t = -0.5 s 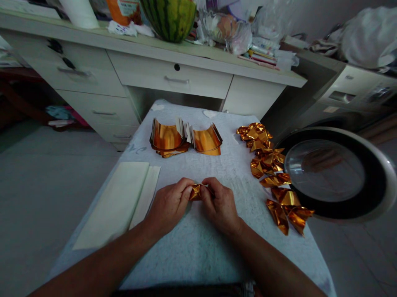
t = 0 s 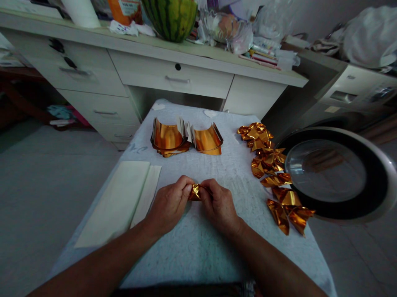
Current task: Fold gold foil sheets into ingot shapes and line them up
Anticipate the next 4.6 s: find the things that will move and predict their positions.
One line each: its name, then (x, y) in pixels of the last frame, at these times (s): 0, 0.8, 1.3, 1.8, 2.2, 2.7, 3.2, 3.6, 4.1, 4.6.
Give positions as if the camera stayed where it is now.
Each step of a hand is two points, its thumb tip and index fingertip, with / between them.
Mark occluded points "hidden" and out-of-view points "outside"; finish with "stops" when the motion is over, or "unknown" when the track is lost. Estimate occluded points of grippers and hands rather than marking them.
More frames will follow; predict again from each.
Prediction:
folded gold foil ingot: (195, 192) (196, 191) (198, 192) (196, 192) (196, 192) (196, 189) (197, 186) (209, 172) (268, 158) (277, 167)
left hand: (192, 186)/(194, 190) (191, 187)/(195, 187) (192, 189)/(196, 190) (191, 187)/(195, 190) (192, 188)/(195, 190) (189, 187)/(195, 184) (190, 184)/(195, 181) (188, 183)/(191, 175) stops
right hand: (202, 189)/(199, 190) (204, 188)/(201, 189) (205, 187)/(202, 188) (203, 189)/(198, 185) (203, 189)/(199, 190) (205, 189)/(202, 187) (210, 187)/(209, 185) (223, 176)/(217, 177) (254, 163)/(262, 154) (254, 164)/(276, 154)

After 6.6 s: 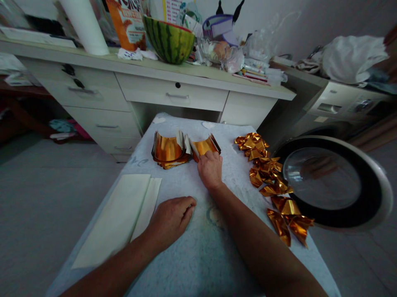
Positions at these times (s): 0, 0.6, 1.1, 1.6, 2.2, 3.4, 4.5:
gold foil sheet: (205, 147) (206, 147) (207, 158) (201, 183) (204, 187) (206, 197) (203, 203)
left hand: (192, 207)/(195, 213) (191, 208)/(193, 213) (191, 204)/(194, 203) (185, 195)/(187, 185) (190, 202)/(194, 202) (185, 195)/(190, 191) (186, 196)/(187, 177)
right hand: (201, 160)/(200, 162) (201, 158)/(201, 160) (215, 169)/(213, 169) (214, 182)/(218, 172) (222, 173)/(219, 183) (223, 175)/(218, 185) (217, 181)/(213, 190)

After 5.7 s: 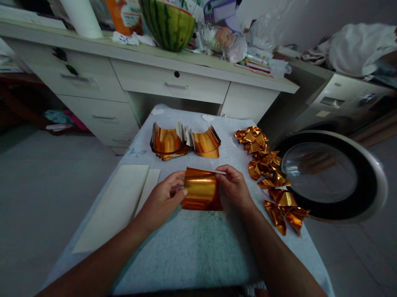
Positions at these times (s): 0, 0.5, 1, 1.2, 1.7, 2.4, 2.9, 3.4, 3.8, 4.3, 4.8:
gold foil sheet: (202, 190) (203, 194) (203, 186) (203, 185) (205, 200) (198, 198) (196, 197) (196, 198) (196, 199) (198, 192) (200, 192)
left hand: (187, 189)/(188, 174) (186, 190)/(190, 183) (184, 191)/(192, 178) (183, 195)/(193, 178) (187, 216)/(203, 201) (188, 193)/(188, 197) (185, 195)/(188, 188) (186, 195)/(188, 193) (186, 195)/(189, 186) (189, 188)/(188, 191) (190, 187)/(189, 190)
right hand: (214, 175)/(216, 174) (220, 171)/(221, 179) (222, 179)/(217, 175) (224, 182)/(216, 178) (219, 198)/(217, 193) (209, 191)/(209, 194) (205, 189)/(204, 177) (205, 188)/(204, 181) (206, 189)/(204, 186) (206, 188)/(209, 169) (210, 181)/(212, 185)

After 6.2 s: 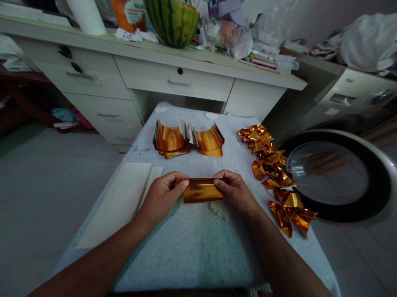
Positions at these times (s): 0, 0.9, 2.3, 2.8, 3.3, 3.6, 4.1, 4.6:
left hand: (189, 181)/(189, 185) (188, 181)/(188, 184) (186, 181)/(186, 187) (184, 181)/(186, 187) (183, 186)/(184, 191) (185, 185)/(185, 190) stops

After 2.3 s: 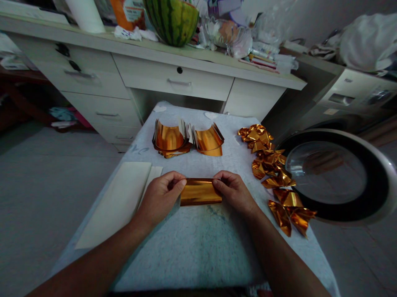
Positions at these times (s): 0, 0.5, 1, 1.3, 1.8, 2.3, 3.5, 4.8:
left hand: (186, 181)/(186, 186) (184, 180)/(185, 186) (182, 186)/(184, 191) (184, 184)/(185, 190) (186, 184)/(187, 189) (186, 183)/(186, 188) (192, 191)/(192, 184) (191, 216)/(197, 205)
right hand: (212, 181)/(214, 187) (212, 181)/(213, 187) (211, 184)/(213, 189) (212, 183)/(214, 188) (214, 182)/(216, 187) (214, 182)/(216, 187) (205, 191)/(208, 188) (208, 194)/(207, 184)

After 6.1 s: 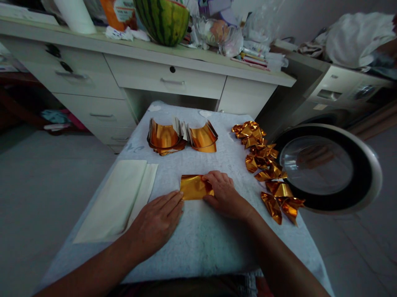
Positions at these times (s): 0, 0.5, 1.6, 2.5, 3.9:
left hand: (179, 210)/(184, 203) (178, 209)/(183, 203) (191, 198)/(193, 196) (187, 190)/(188, 196) (183, 187)/(180, 193)
right hand: (206, 195)/(202, 180) (213, 195)/(200, 173) (204, 199)/(204, 193) (206, 188)/(205, 192) (206, 184)/(211, 188)

